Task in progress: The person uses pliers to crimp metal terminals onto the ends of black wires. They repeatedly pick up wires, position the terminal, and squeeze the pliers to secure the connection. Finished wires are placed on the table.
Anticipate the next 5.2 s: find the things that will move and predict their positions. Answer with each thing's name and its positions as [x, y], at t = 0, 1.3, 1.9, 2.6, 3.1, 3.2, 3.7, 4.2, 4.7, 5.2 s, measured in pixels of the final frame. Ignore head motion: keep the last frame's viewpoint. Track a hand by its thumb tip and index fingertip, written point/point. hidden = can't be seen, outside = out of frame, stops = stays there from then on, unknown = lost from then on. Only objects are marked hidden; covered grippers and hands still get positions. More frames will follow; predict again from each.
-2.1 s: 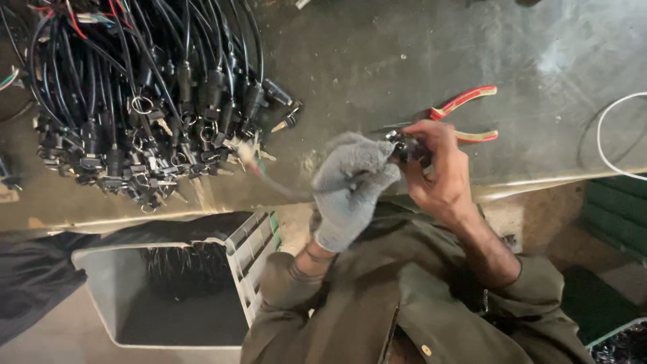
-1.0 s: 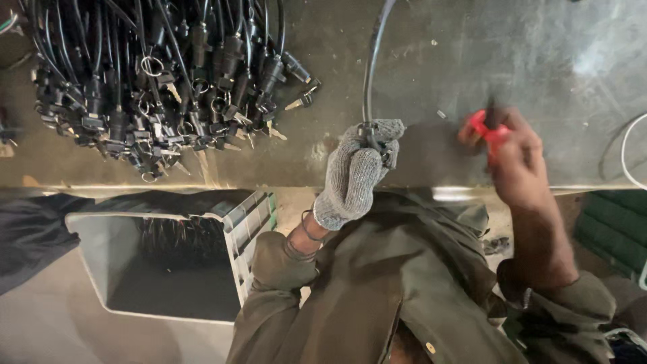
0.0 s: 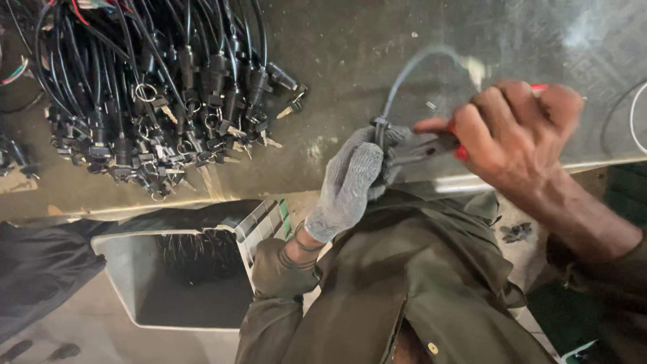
red and yellow long-nose pliers: [455, 142] [476, 77] stops
black ignition switch cable: [390, 99] [367, 91] [323, 153] [336, 162] [331, 145] [331, 144] [345, 118] [365, 116] [365, 123] [386, 100]
left hand: [375, 151]/[398, 137] [347, 147]/[373, 101] [372, 167]/[359, 150] [405, 162]/[392, 148] [395, 161]/[370, 141] [395, 159]/[370, 142] [395, 153]/[373, 117] [399, 161]/[405, 138] [394, 162]/[399, 150] [384, 155]/[389, 133]
right hand: [425, 124]/[477, 129] [408, 146]/[434, 83] [404, 169]/[410, 128] [417, 156]/[418, 130] [404, 160]/[410, 134] [405, 159]/[411, 133] [400, 154]/[398, 133] [406, 156]/[392, 157] [405, 160]/[390, 155] [434, 123]/[482, 77]

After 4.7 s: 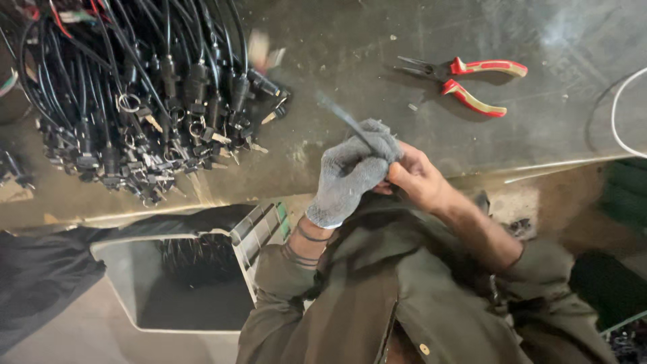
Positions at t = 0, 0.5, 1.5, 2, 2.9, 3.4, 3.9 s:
red and yellow long-nose pliers: [457, 78] [457, 78] [417, 166] [416, 166] [412, 172] [431, 173] [425, 169]
black ignition switch cable: [354, 125] [371, 102] [420, 144] [384, 113] [404, 111] [427, 154] [432, 147]
left hand: [383, 163]/[387, 151] [371, 157]/[375, 135] [368, 180]/[371, 144] [398, 189]/[369, 130] [385, 185]/[368, 136] [405, 213]/[399, 156] [412, 211]/[404, 151]
right hand: [395, 161]/[380, 156] [422, 123]/[468, 76] [389, 155]/[422, 153] [402, 156]/[417, 151] [410, 178]/[414, 156] [402, 156]/[427, 155] [399, 158]/[410, 144]

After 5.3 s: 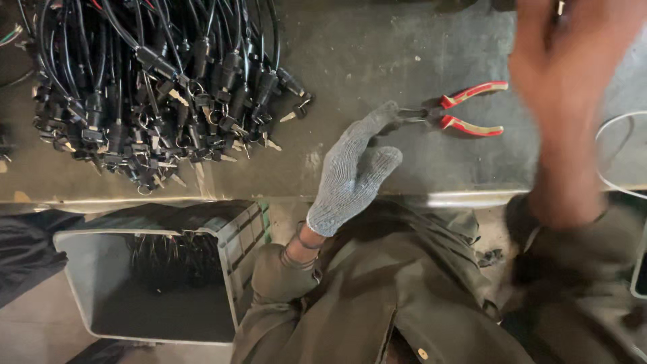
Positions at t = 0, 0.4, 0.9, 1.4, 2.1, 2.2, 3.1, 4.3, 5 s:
black ignition switch cable: hidden [358, 95] [378, 146] [373, 157] [469, 203] [480, 174] [334, 171] [332, 196] [361, 101]
left hand: [400, 155]/[388, 113] [349, 146]/[359, 139] [349, 165]/[360, 150] [349, 165]/[381, 151] [450, 218]/[445, 200] [425, 189]/[411, 169] [417, 179]/[405, 161] [389, 225]/[404, 202] [363, 152]/[370, 135]
right hand: [540, 4]/outside [394, 191]/[391, 171] [373, 183]/[359, 157] [386, 177]/[388, 164] [591, 175]/[572, 164] [597, 134]/[587, 131] [425, 171]/[420, 149] [400, 219]/[383, 213] [420, 150]/[447, 95]

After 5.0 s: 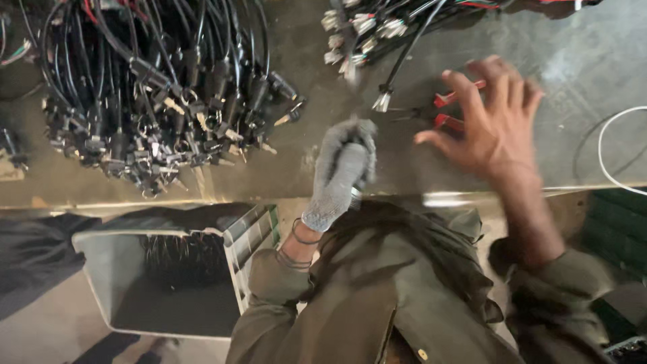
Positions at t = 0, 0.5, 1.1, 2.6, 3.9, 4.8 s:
red and yellow long-nose pliers: [443, 110] [436, 161] [424, 171] [414, 176] [457, 105] [457, 105]
black ignition switch cable: [356, 101] [427, 110] [445, 143] [433, 114] hidden hidden
left hand: [360, 152]/[367, 135] [407, 190]/[393, 140] [403, 215]/[397, 151] [397, 200]/[383, 145] [383, 160]/[370, 111] [379, 141]/[388, 151]
right hand: [420, 148]/[446, 91] [417, 170]/[421, 149] [401, 173]/[418, 152] [399, 176]/[417, 170] unknown

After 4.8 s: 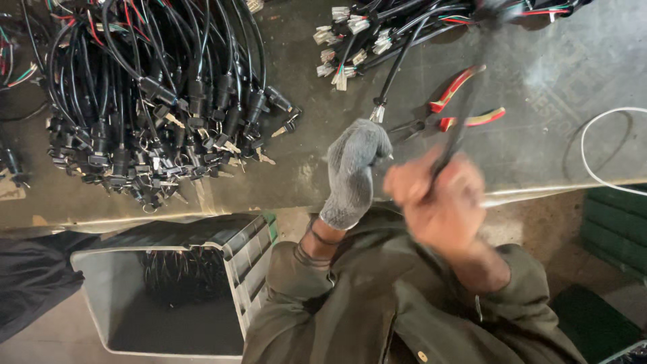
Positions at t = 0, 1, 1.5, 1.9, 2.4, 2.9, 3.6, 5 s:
red and yellow long-nose pliers: [445, 113] [445, 113] [445, 113] [445, 113] [445, 113] [445, 113] [445, 113] [483, 124]
black ignition switch cable: [460, 121] [479, 231] [475, 150] [339, 158] [320, 190] [328, 166] [345, 161] [418, 117]
left hand: [374, 149]/[383, 159] [446, 254]/[453, 234] [412, 185]/[395, 162] [379, 159]/[369, 141] [400, 185]/[385, 167] [399, 182]/[396, 160] [400, 197]/[403, 165] [383, 180]/[401, 161]
right hand: [450, 186]/[421, 190] [505, 253]/[538, 242] [602, 145]/[602, 127] [388, 178]/[384, 158] [407, 174]/[400, 152] [406, 181]/[406, 155] [403, 184]/[387, 173] [441, 143]/[450, 128]

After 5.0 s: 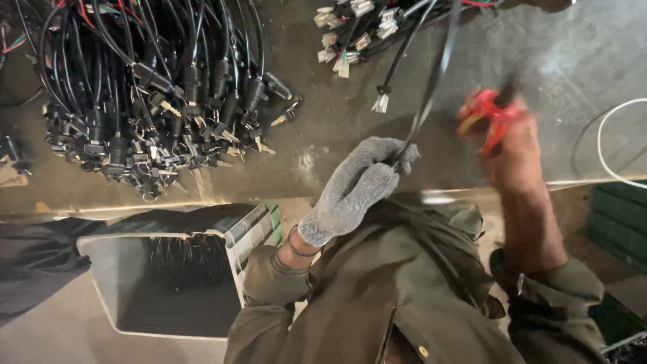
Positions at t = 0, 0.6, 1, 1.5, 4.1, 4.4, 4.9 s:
red and yellow long-nose pliers: [493, 113] [417, 169] [413, 170] [421, 178] [445, 118] stops
black ignition switch cable: [425, 106] [429, 129] [403, 109] [419, 111] hidden hidden hidden
black ignition switch cable: hidden hidden hidden hidden outside [536, 39] [406, 146]
left hand: [386, 172]/[405, 152] [382, 188]/[383, 133] [396, 185]/[373, 133] [388, 184]/[376, 143] [409, 141]/[374, 95] [432, 147]/[421, 111] [428, 159]/[422, 120]
right hand: [448, 132]/[458, 117] [402, 160]/[415, 149] [398, 176]/[410, 156] [413, 177]/[429, 169] outside [515, 62]/[486, 82] [419, 202]/[397, 192]

